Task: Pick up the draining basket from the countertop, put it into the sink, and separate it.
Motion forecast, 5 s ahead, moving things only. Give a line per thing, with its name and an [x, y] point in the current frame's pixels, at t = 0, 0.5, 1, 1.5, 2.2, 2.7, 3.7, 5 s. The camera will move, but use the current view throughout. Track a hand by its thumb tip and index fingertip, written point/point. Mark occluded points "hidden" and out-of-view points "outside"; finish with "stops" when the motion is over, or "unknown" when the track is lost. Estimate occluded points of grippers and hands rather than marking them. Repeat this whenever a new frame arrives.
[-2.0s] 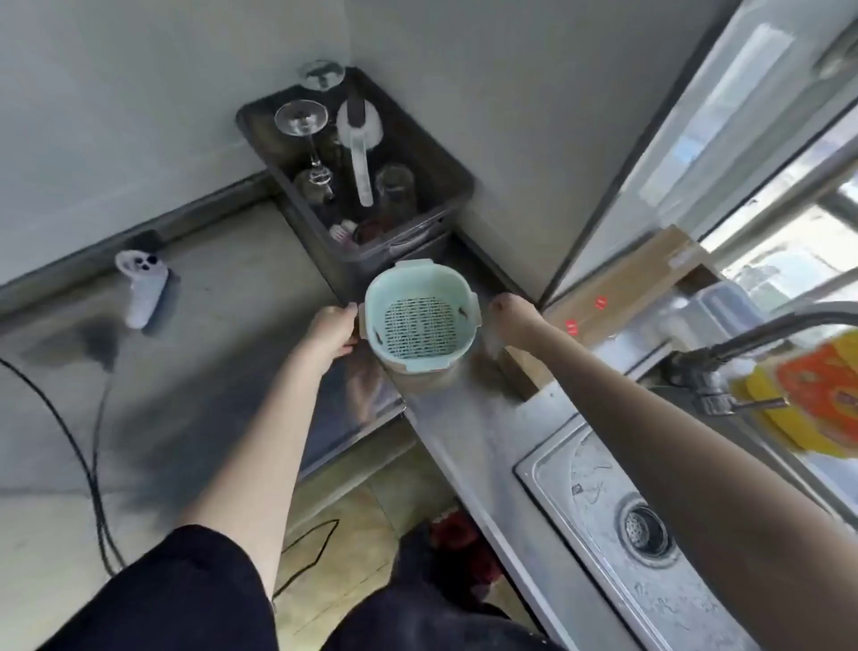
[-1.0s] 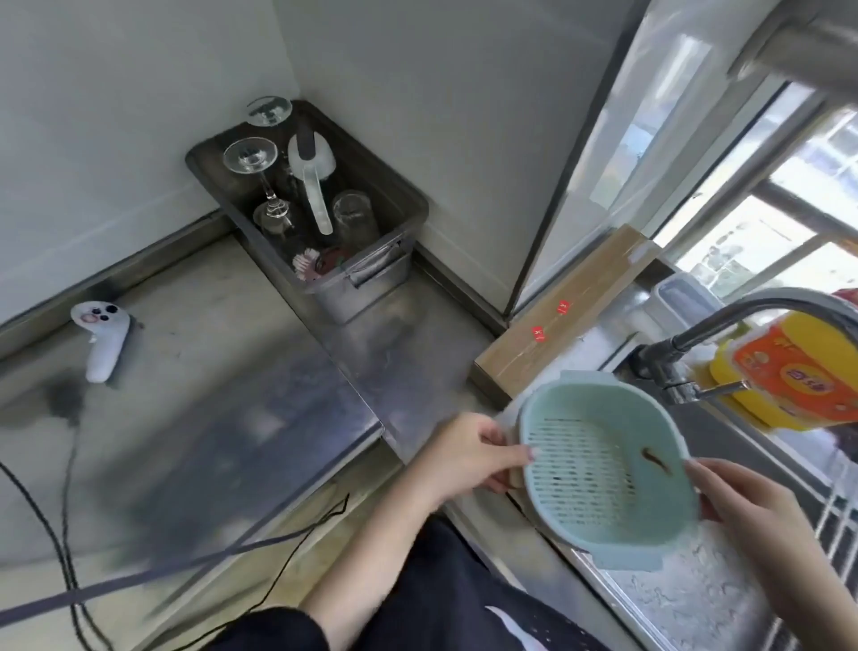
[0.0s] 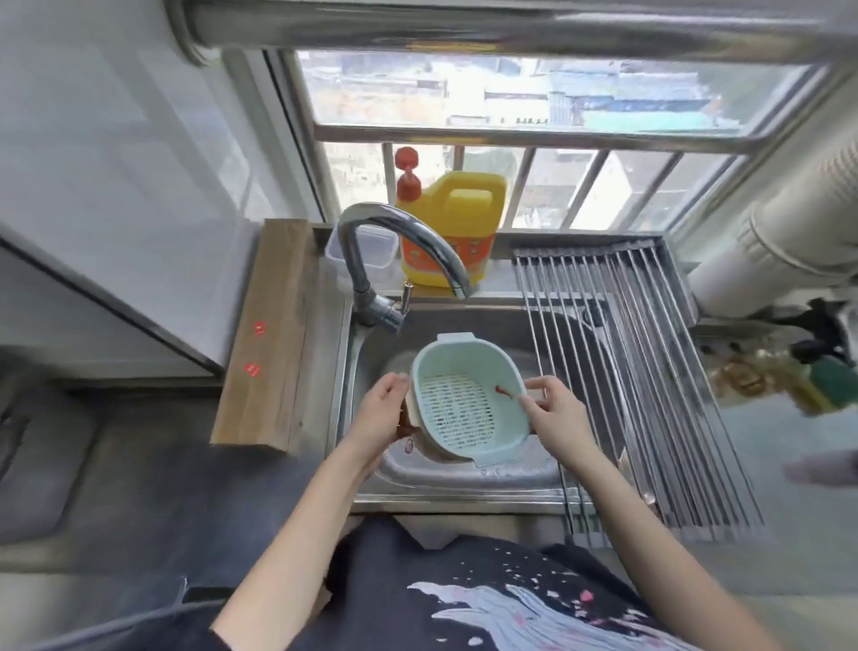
mint green draining basket: [469, 399] [468, 366] [452, 371] [492, 328] [482, 328] [480, 339] [521, 339] [522, 326]
cream draining basket: [418, 421] [416, 403] [418, 402] [419, 400] [407, 411] [407, 398] [422, 376] [508, 394]
transparent plastic container: hidden hidden hidden hidden hidden [375, 379] [389, 358] [404, 393]
left hand: [407, 376]/[421, 389] [409, 373]/[421, 382] [394, 384]/[405, 403] [377, 388]/[382, 406] [364, 398]/[366, 414] [384, 394]/[379, 408] [397, 368]/[391, 385] [377, 389]/[375, 404]
right hand: [518, 393]/[519, 389] [518, 398]/[516, 399] [498, 397]/[518, 414] [534, 380]/[528, 389] [509, 393]/[502, 391] [495, 411]/[500, 415] [502, 408]/[502, 417] [498, 430]/[508, 431]

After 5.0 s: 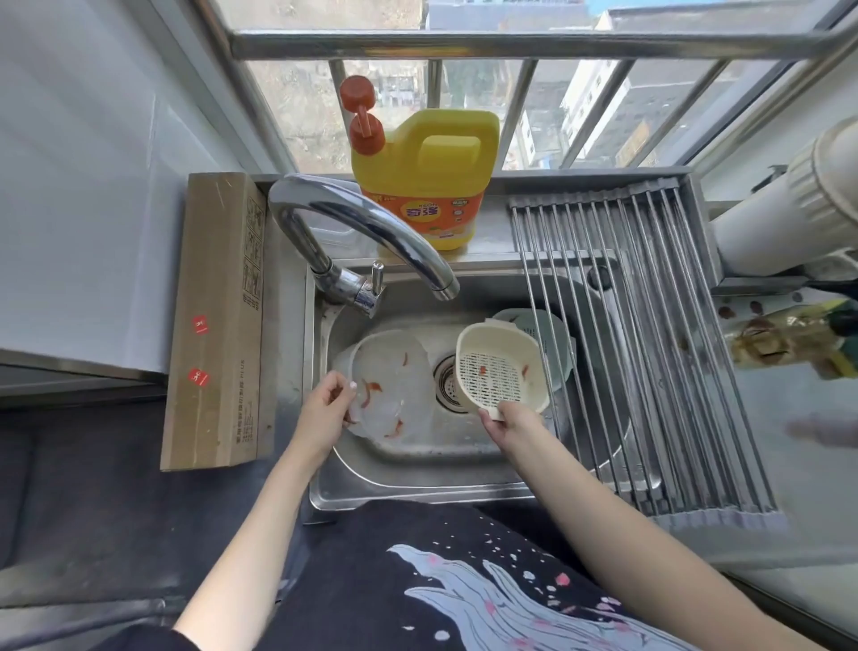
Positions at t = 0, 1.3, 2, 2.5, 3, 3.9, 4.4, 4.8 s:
cream draining basket: [501, 369] [537, 413] [541, 419] [545, 424] [540, 399] [479, 402] [473, 417] [541, 410]
left hand: [353, 383]/[351, 402] [379, 408]/[371, 412] [383, 408]/[373, 413] [385, 410]/[376, 415] [390, 415]/[378, 417] [385, 412]/[373, 415] [384, 410]/[370, 413] [386, 404]/[371, 408]
right hand: [491, 410]/[502, 407] [484, 468]/[484, 457] unknown

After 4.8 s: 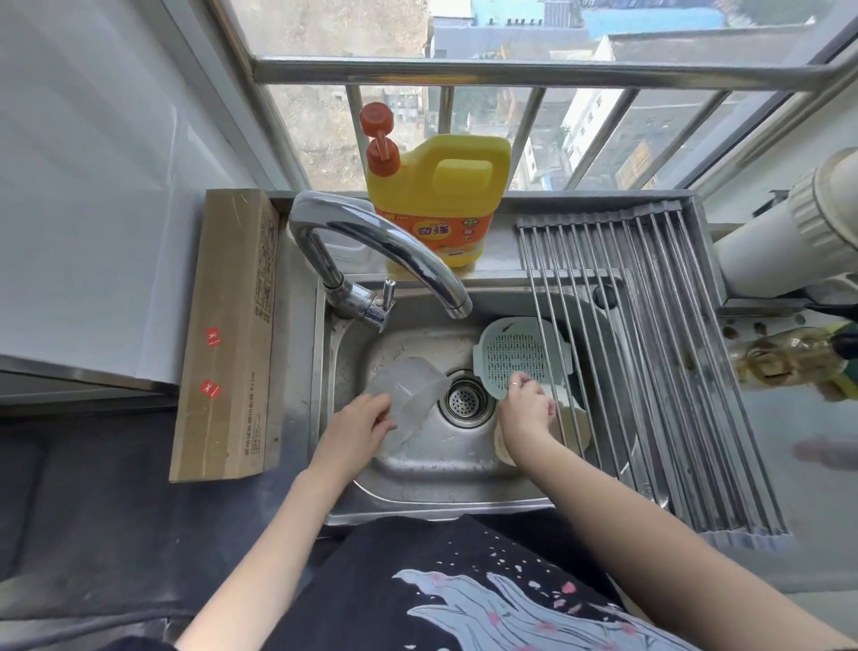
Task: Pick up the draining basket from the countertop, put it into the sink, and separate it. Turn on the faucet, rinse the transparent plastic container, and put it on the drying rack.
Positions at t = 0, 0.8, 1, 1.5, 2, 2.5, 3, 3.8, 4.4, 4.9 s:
cream draining basket: [547, 427] [533, 439] stops
transparent plastic container: [404, 399] [414, 385] [423, 381] [428, 380] [433, 378] [467, 339] [455, 247] [420, 406] [428, 401] [443, 406]
chrome faucet lever: [387, 295] [382, 295] [386, 298] [388, 305] [392, 304] hidden hidden [393, 304] [386, 310] [392, 314]
left hand: [393, 418]/[378, 422] [360, 406]/[360, 408] [364, 406]/[365, 409] [371, 398]/[369, 401] [375, 395]/[373, 402] [391, 331]/[384, 323] [368, 239]/[371, 239] [364, 412]/[349, 409] [374, 411]/[357, 411] [385, 401]/[372, 402]
right hand: [522, 404]/[526, 384] [384, 287]/[370, 285] [382, 293]/[385, 298] [398, 299]/[395, 307] [409, 307]/[393, 302] [351, 66]/[355, 86] [324, 109]/[338, 169] [402, 307]/[390, 290] [391, 299]/[399, 320] [397, 309]/[411, 330]

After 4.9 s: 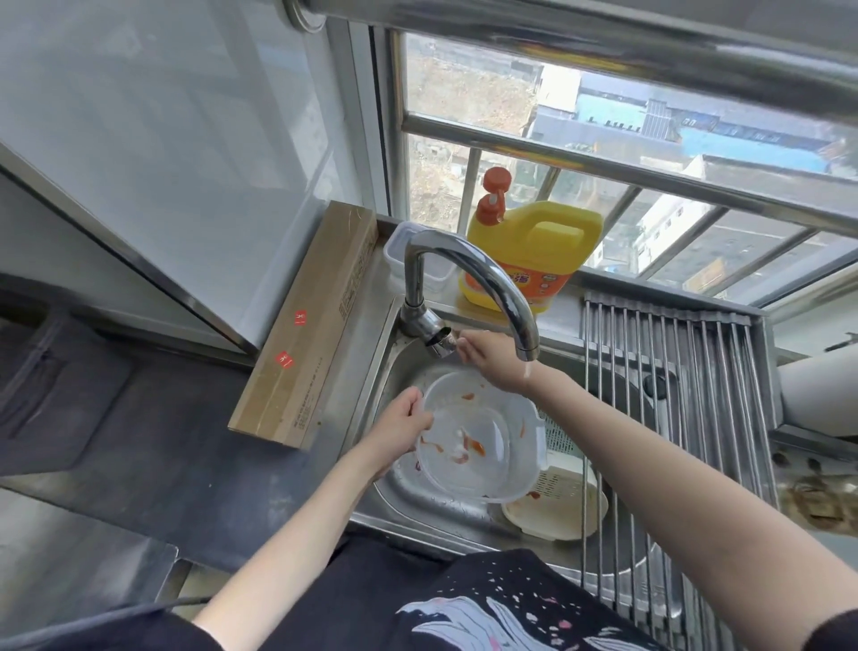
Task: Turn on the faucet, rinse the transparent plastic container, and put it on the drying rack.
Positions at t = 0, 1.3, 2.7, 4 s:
transparent plastic container: [479, 438] [503, 414] [507, 404] [494, 397]
left hand: [427, 418]/[417, 414] [453, 422]/[443, 402] [451, 434]/[463, 405] [451, 428]/[450, 388]
right hand: [461, 339]/[468, 361] [533, 437]/[502, 398] [477, 431]/[459, 402] [463, 422]/[437, 396]

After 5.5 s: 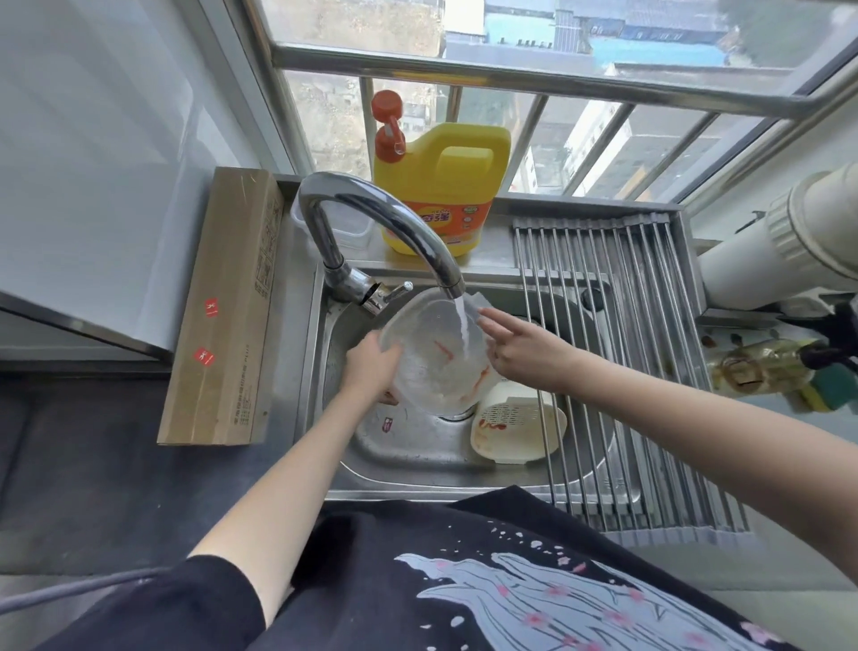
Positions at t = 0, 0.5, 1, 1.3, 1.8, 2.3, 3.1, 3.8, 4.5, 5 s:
transparent plastic container: [438, 353] [448, 337] [439, 350] [437, 348] [442, 350] [436, 352] [434, 352] [435, 344] [436, 346] [448, 335]
left hand: [395, 342]/[394, 341] [390, 351]/[396, 343] [382, 363]/[383, 352] [382, 363]/[385, 353] [377, 369]/[385, 360] [384, 384]/[387, 363] [407, 396]/[416, 381] [411, 387]/[430, 377] [390, 374]/[391, 362] [427, 383]/[434, 373]
right hand: [523, 348]/[524, 348] [499, 377]/[478, 339] [465, 408]/[447, 388] [467, 397]/[453, 367] [478, 395]/[464, 399] [458, 396]/[411, 376] [434, 357]/[424, 333] [418, 376]/[387, 359] [413, 389]/[423, 395] [447, 362]/[470, 374]

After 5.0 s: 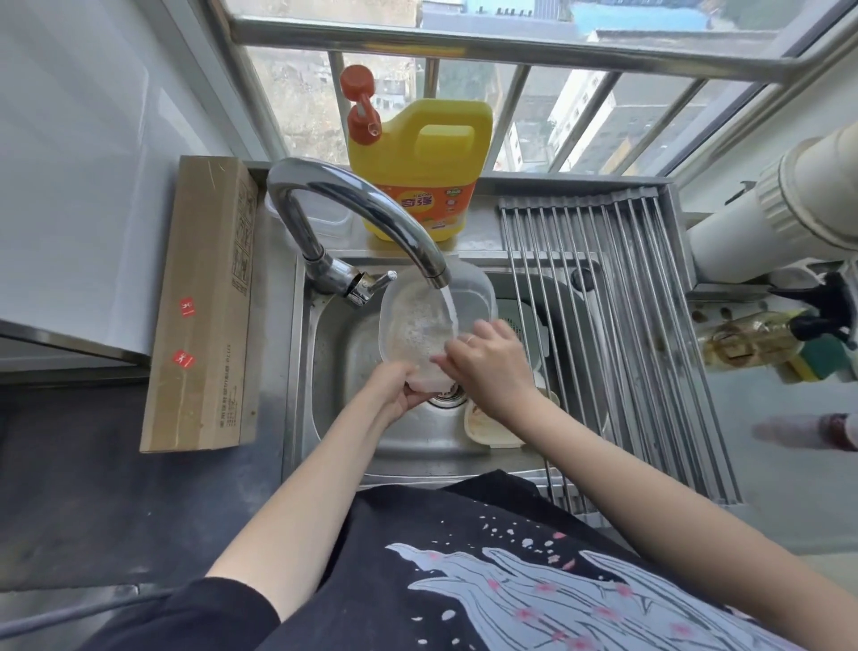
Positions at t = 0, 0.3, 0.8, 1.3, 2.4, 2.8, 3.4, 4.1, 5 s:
transparent plastic container: [437, 323] [430, 342] [494, 313] [454, 330] [453, 322] [467, 316] [452, 371] [462, 313] [403, 394]
left hand: [418, 373]/[425, 362] [384, 358]/[383, 342] [430, 359]/[414, 327] [413, 354]/[411, 355] [402, 360]/[403, 344] [427, 334]/[426, 332] [388, 346]/[409, 324] [402, 301]/[415, 273] [326, 341]/[336, 362]
right hand: [437, 352]/[462, 363] [474, 333]/[486, 322] [534, 337]/[560, 296] [497, 367]/[494, 368] [481, 377]/[455, 367] [479, 379]/[466, 378] [447, 373]/[419, 344] [466, 386]/[426, 357] [458, 401]/[429, 388]

